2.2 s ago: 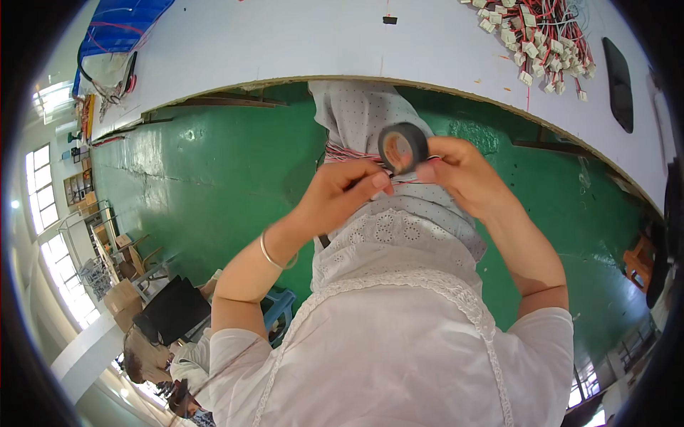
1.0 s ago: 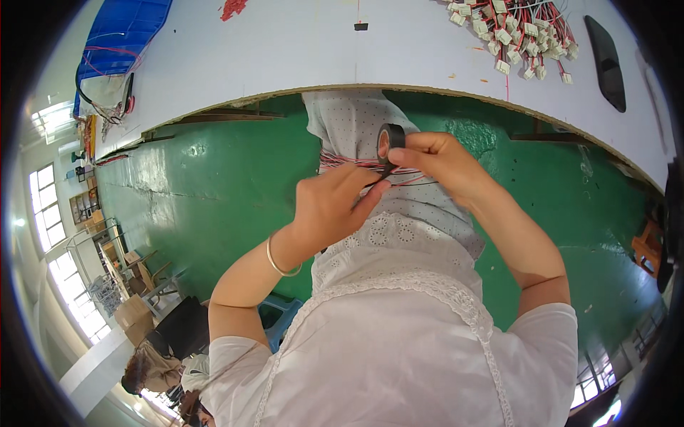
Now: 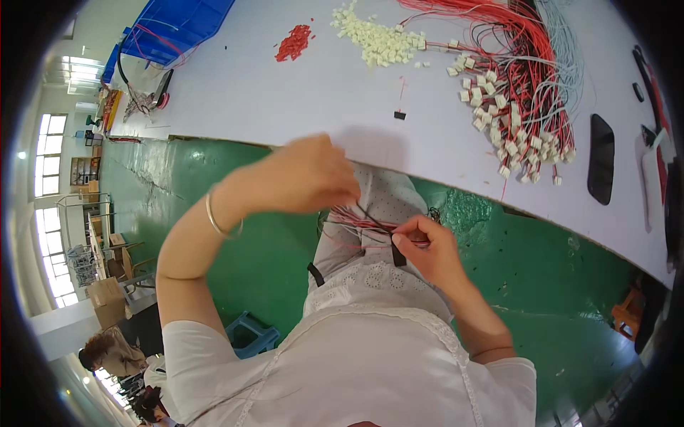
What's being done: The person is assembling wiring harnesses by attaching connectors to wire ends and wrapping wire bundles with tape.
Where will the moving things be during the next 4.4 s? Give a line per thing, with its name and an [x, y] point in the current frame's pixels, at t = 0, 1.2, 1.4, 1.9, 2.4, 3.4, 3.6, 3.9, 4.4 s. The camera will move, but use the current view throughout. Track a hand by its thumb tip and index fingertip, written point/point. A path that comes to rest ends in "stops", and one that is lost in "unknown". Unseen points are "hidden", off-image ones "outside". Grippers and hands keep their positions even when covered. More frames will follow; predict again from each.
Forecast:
black tape roll: [399, 251] [376, 232] [380, 220] [393, 269] [400, 209] [389, 263] [384, 231] [371, 190] [372, 194]
thin wire harness with white connector: [374, 219] [367, 231] [370, 241] [376, 251] [384, 232] [381, 233] [386, 173] [393, 137] [386, 140]
left hand: [349, 200]/[353, 192] [367, 241]/[365, 228] [368, 251]/[365, 245] [374, 247]/[375, 253] [380, 239]/[378, 234] [364, 219]/[370, 210] [364, 133]/[371, 131] [396, 89]/[401, 89] [391, 97]/[401, 93]
right hand: [397, 239]/[397, 238] [399, 217]/[394, 223] [383, 223]/[376, 227] [419, 284]/[404, 262] [403, 222]/[396, 224] [402, 247]/[403, 239] [400, 216]/[400, 218] [394, 182]/[386, 192] [391, 182]/[386, 190]

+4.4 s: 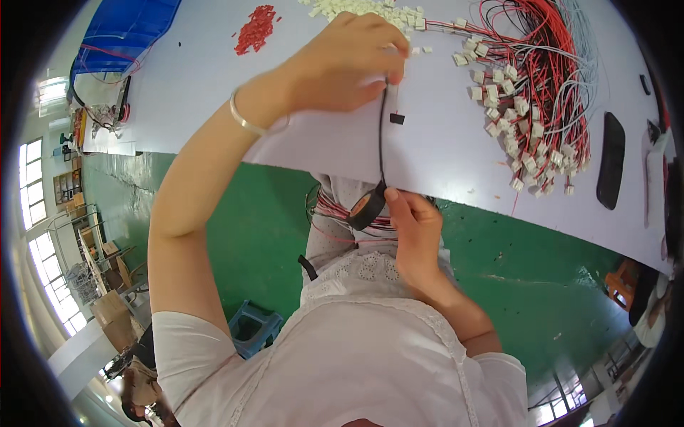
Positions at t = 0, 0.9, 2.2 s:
black tape roll: [368, 207] [366, 282] [421, 160]
thin wire harness with white connector: [382, 147] [361, 260] [238, 281]
left hand: [386, 95]/[400, 90] [356, 262]/[352, 261] [235, 282]/[222, 291]
right hand: [389, 192]/[383, 200] [365, 267]/[365, 255] [397, 152]/[391, 106]

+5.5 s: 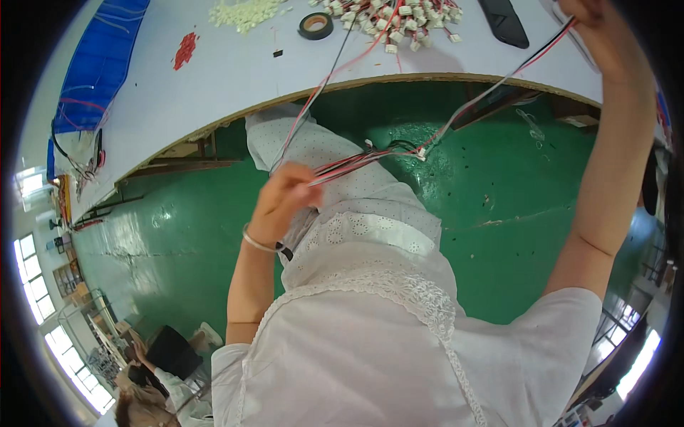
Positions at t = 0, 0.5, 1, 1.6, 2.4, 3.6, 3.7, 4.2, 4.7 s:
black tape roll: [315, 26] [315, 26] [315, 26] [315, 26] [315, 26] [307, 30] [299, 33] [264, 163] [291, 174]
thin wire harness with white connector: [529, 62] [561, 88] [566, 56] [151, 271] [223, 158] [265, 142] [259, 143] [254, 156] [265, 171]
bundle of red, black and grey wires: [342, 168] [333, 168] [338, 165] [231, 179] stops
left hand: [304, 188]/[309, 188] [267, 181]/[272, 179] [320, 170]/[326, 168] [125, 302]/[139, 262] [225, 179]/[235, 153] [257, 155]/[267, 161] [253, 152]/[266, 153] [254, 177]/[259, 169] [261, 190]/[268, 184]

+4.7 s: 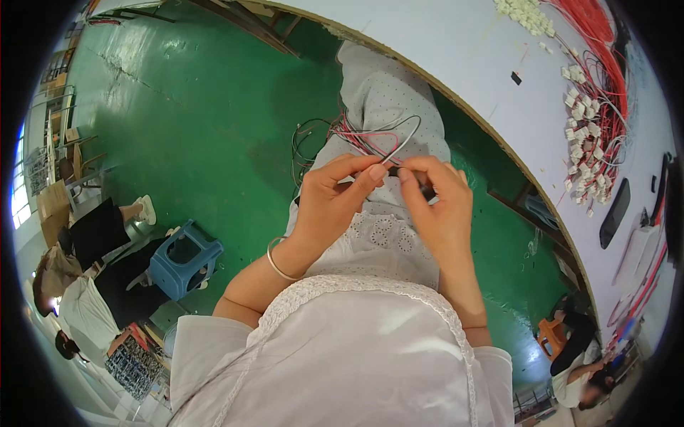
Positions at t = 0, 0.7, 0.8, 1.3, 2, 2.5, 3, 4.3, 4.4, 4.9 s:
black tape roll: [421, 186] [414, 181] [413, 181] [411, 179] [396, 183] [370, 180] [345, 162] [379, 214] [378, 191] [383, 147]
thin wire harness with white connector: [394, 152] [387, 162] [388, 163] [386, 160] [381, 163] [386, 175] [363, 172] [379, 191] [385, 189] [378, 173]
left hand: [377, 170]/[382, 164] [382, 185]/[383, 159] [382, 186]/[383, 160] [380, 186]/[383, 161] [373, 181]/[374, 172] [367, 188]/[368, 178] [345, 176]/[345, 164] [355, 196]/[354, 194] [357, 195]/[356, 187] [362, 178]/[362, 176]
right hand: [409, 176]/[407, 167] [399, 171]/[398, 169] [396, 171]/[396, 168] [391, 168]/[392, 167] [380, 174]/[394, 168] [404, 155]/[406, 141] [366, 169]/[367, 169] [401, 196]/[390, 188] [398, 186]/[392, 179] [386, 167]/[377, 169]

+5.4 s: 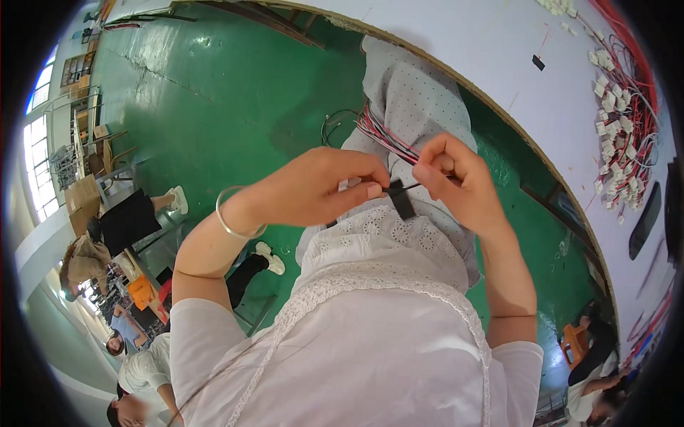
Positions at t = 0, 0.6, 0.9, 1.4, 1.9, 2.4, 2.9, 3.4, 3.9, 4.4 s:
black tape roll: [401, 200] [403, 140] [432, 195] [418, 215] [425, 138] [429, 220] [433, 197] [444, 159] [454, 190] [453, 177]
thin wire harness with white connector: [406, 187] [400, 165] [404, 185] [431, 188] [412, 167] [429, 196] [421, 195] [430, 183] [432, 195] [444, 194]
left hand: [378, 193]/[378, 187] [393, 176]/[378, 176] [389, 184]/[390, 200] [391, 198]/[393, 192] [402, 176]/[390, 175] [412, 188]/[406, 200] [414, 200]/[423, 192] [413, 190]/[413, 193] [426, 193]/[427, 209] [437, 200]/[430, 190]
right hand: [421, 170]/[417, 185] [415, 151]/[402, 151] [450, 220]/[436, 201] [449, 201]/[447, 189] [446, 141]/[425, 152] [459, 234]/[451, 220] [444, 189]/[441, 201] [446, 182]/[439, 169] [467, 212]/[464, 202] [473, 199]/[474, 190]

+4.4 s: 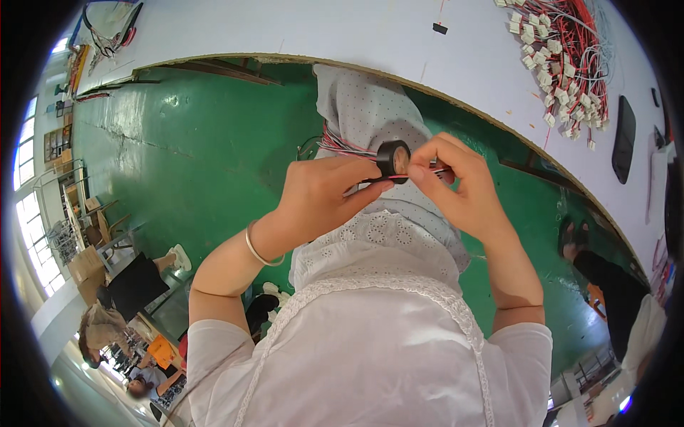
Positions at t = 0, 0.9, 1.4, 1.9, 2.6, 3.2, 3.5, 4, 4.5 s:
black tape roll: [393, 161] [397, 192] [389, 154] [407, 225] [406, 159] [412, 151] [412, 150] [417, 201] [408, 155]
thin wire harness with white connector: [388, 178] [403, 177] [392, 178] [404, 198] [400, 187] [400, 178] [405, 177] [402, 183] [398, 185]
left hand: [385, 186]/[375, 179] [378, 182]/[381, 176] [384, 185]/[382, 171] [371, 194]/[376, 213] [392, 193]/[393, 187] [395, 185]/[397, 176] [404, 186]/[399, 184] [398, 197]/[391, 204] [396, 193]/[388, 203]
right hand: [416, 174]/[415, 165] [420, 173]/[420, 175] [395, 157]/[388, 172] [441, 241]/[433, 229] [409, 176]/[406, 177] [414, 167]/[417, 170] [417, 167]/[412, 164] [437, 188]/[427, 177] [426, 174]/[412, 176]

